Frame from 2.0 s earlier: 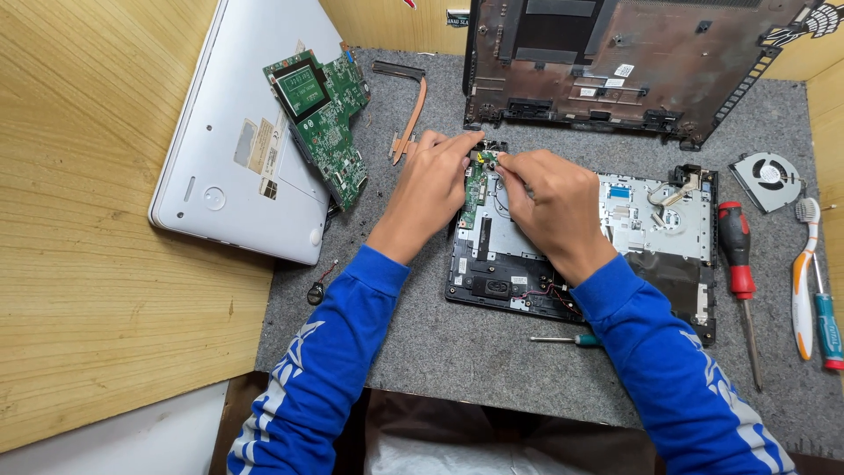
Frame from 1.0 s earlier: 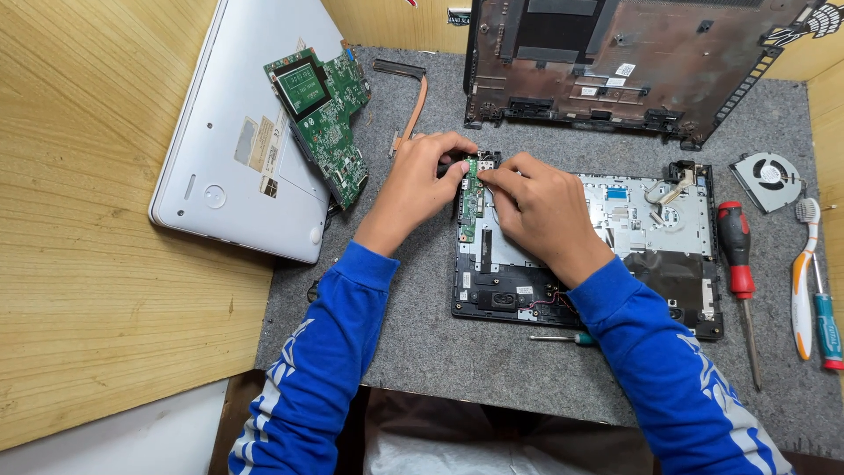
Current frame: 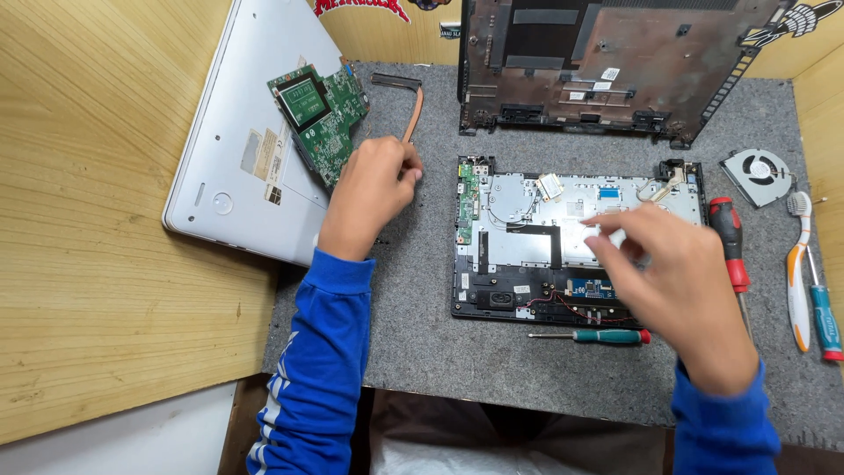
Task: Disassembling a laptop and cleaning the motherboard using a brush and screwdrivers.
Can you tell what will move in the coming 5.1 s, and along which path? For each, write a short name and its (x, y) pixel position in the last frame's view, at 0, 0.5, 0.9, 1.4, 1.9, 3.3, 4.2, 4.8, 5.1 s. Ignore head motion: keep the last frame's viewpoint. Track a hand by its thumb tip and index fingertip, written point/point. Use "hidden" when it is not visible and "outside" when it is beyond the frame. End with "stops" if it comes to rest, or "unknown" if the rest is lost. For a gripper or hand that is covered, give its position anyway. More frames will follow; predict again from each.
small teal screwdriver with red cap: (596, 336) (600, 348) (594, 346) (556, 192) (521, 170) (546, 173) (515, 142) stops
left hand: (410, 173)/(414, 177) (414, 185)/(417, 193) (421, 200)/(422, 201) (417, 163)/(414, 170) (416, 185)/(410, 194) (475, 156)/(484, 166) (468, 173)/(469, 155) (465, 177)/(472, 160) (464, 173)/(475, 166)
right hand: (592, 240)/(594, 233) (639, 366)/(639, 353) (616, 361)/(621, 339) (596, 169)/(592, 166) (509, 173)/(515, 159) (527, 172)/(544, 166) (505, 146)/(517, 126) (503, 149)/(515, 132) (491, 153)/(505, 149)

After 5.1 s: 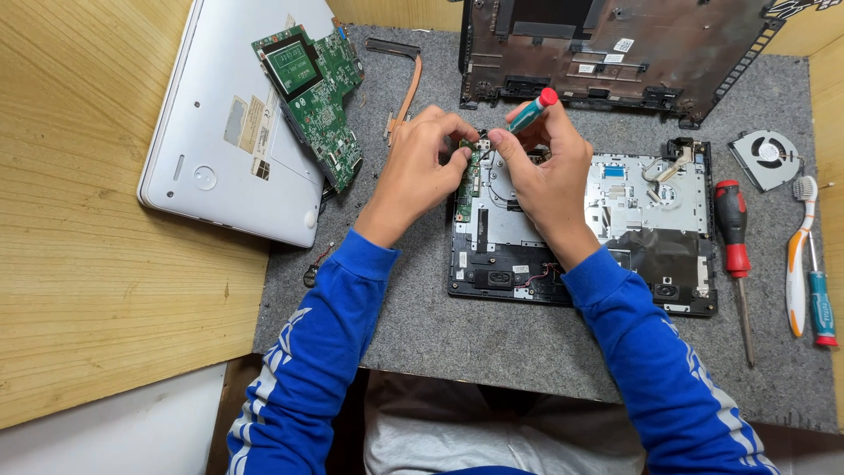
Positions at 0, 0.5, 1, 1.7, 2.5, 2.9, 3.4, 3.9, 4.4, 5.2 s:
small teal screwdriver with red cap: (524, 120) (482, 115) (493, 111) (503, 119) (504, 117) (500, 112) (490, 112) (489, 109) (502, 110) (504, 106)
left hand: (464, 150)/(476, 142) (473, 149)/(451, 158) (479, 151)/(485, 156) (482, 153)/(481, 153) (491, 152)/(485, 157) (485, 152)/(484, 153) (484, 147)/(483, 155) (490, 136)/(479, 138) (488, 130)/(506, 126) (490, 136)/(493, 141)
right hand: (493, 128)/(509, 124) (460, 137)/(482, 103) (472, 116)/(490, 98) (474, 133)/(501, 110) (462, 131)/(476, 98) (470, 124)/(493, 92) (467, 124)/(480, 88) (475, 114)/(487, 75) (493, 111)/(499, 79) (480, 100)/(501, 98)

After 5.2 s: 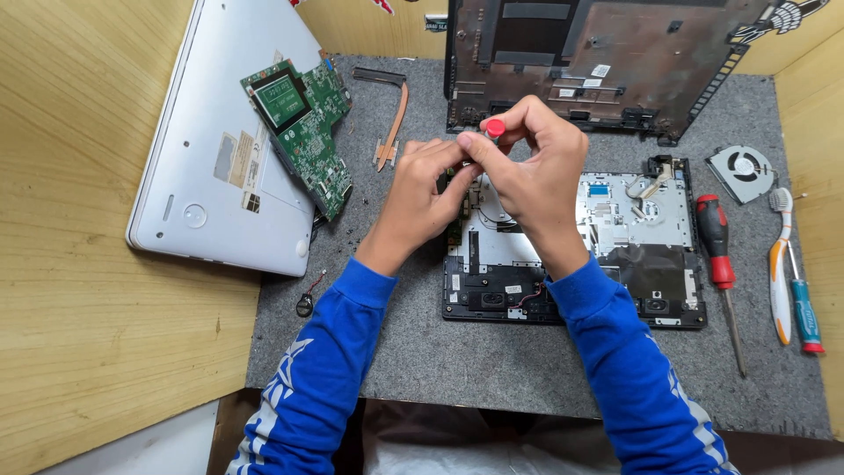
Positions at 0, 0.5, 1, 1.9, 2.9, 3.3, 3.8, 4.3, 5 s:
small teal screwdriver with red cap: (489, 136) (445, 116) (474, 155) (449, 159) (443, 158) (444, 156) (443, 152) (411, 115) (562, 172)
white and orange toothbrush: (777, 261) (777, 261) (837, 243) (583, 254) (510, 231) (564, 214) (556, 214) (525, 160) (538, 154)
left hand: (477, 163)/(480, 168) (441, 138)/(446, 133) (457, 174)/(467, 160) (452, 173)/(448, 166) (461, 180)/(448, 162) (463, 181)/(446, 167) (462, 168)/(448, 162) (416, 124)/(437, 146) (433, 221)/(416, 217)
right hand: (466, 131)/(486, 129) (696, 153)/(705, 163) (787, 249)/(813, 240) (574, 256)/(554, 251) (541, 235)/(534, 249) (602, 218)/(582, 209) (584, 210)/(574, 196) (566, 152)/(556, 132) (597, 148)/(582, 148)

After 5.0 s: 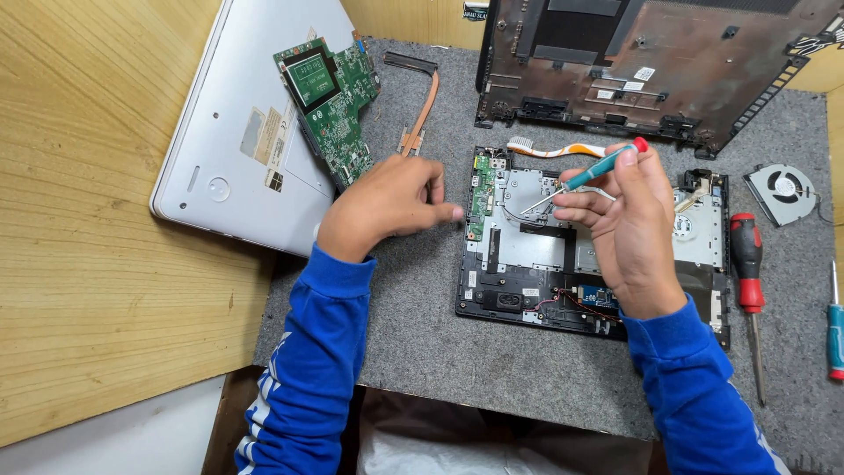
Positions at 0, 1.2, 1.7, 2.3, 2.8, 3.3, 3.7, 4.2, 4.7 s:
small teal screwdriver with red cap: (589, 175) (575, 193) (540, 213) (560, 184) (554, 160) (550, 162) (549, 165) (544, 160) (506, 150)
left hand: (451, 215)/(433, 210) (493, 168)/(488, 187) (489, 172)/(487, 190) (483, 167)/(492, 165) (483, 185)/(491, 173) (481, 185)/(491, 173) (481, 187)/(491, 174) (503, 191)/(503, 181) (488, 182)/(494, 182)
right hand: (629, 153)/(613, 152) (563, 189)/(584, 182) (522, 212)/(535, 210) (545, 183)/(558, 171) (534, 158)/(562, 118) (529, 162)/(553, 128) (528, 167)/(547, 138) (509, 157)/(539, 157) (491, 164)/(501, 130)

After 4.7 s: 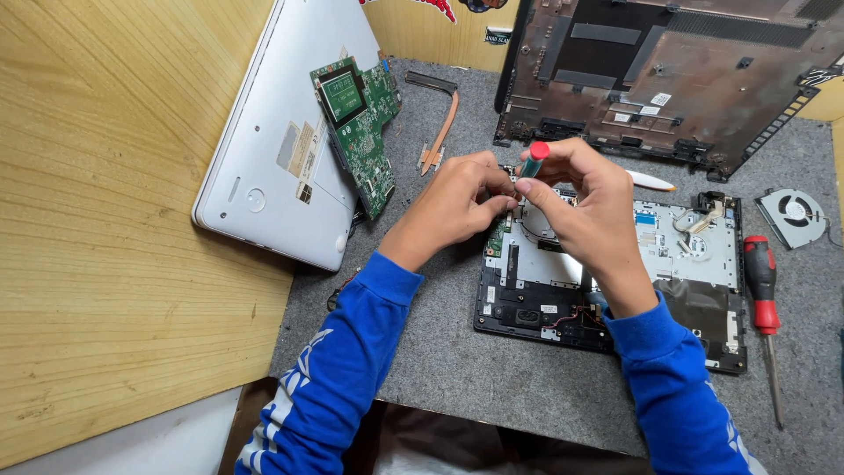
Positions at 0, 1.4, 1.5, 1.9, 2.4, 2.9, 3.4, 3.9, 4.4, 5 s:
small teal screwdriver with red cap: (530, 169) (530, 165) (537, 166) (527, 171) (549, 169) (546, 172) (542, 176) (560, 186) (569, 195) (576, 202)
green motherboard: (360, 132) (360, 132) (360, 132) (360, 132) (360, 132) (360, 132) (360, 132) (360, 132) (360, 132) (366, 112)
left hand: (508, 199)/(514, 199) (517, 186)/(530, 177) (528, 191)/(530, 163) (518, 192)/(531, 178) (534, 191)/(525, 185) (540, 186)/(539, 185) (536, 192)/(532, 187) (435, 131)/(443, 132) (441, 190)/(433, 182) (414, 173)/(407, 172)
right hand: (515, 181)/(527, 150) (522, 170)/(528, 141) (521, 173)/(542, 150) (524, 175)/(529, 147) (514, 173)/(544, 155) (518, 185)/(538, 145) (519, 182)/(523, 164) (531, 184)/(562, 181) (537, 174)/(580, 202) (540, 191)/(555, 190)

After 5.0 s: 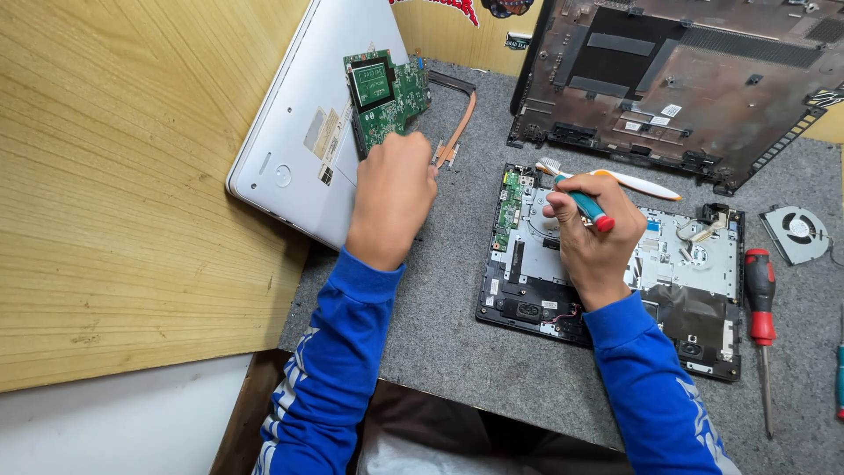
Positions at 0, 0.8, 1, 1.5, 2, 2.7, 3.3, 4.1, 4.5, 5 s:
small teal screwdriver with red cap: (580, 201) (614, 191) (612, 187) (631, 180) (622, 195) (625, 197) (620, 208) (609, 209) (623, 193) (623, 186)
left hand: (427, 168)/(421, 166) (477, 155)/(478, 161) (487, 153)/(483, 163) (505, 170)/(502, 165) (533, 185)/(521, 181) (521, 165)/(535, 173) (534, 194)/(535, 191) (530, 189)/(533, 186) (535, 186)/(529, 189) (537, 186)/(536, 188)
right hand: (546, 188)/(561, 188) (592, 181)/(597, 174) (588, 182)/(589, 179) (610, 173)/(612, 169) (604, 184)/(608, 184) (601, 184)/(612, 186) (597, 196)/(606, 192) (579, 200)/(590, 195) (613, 181)/(611, 182) (616, 178)/(613, 176)

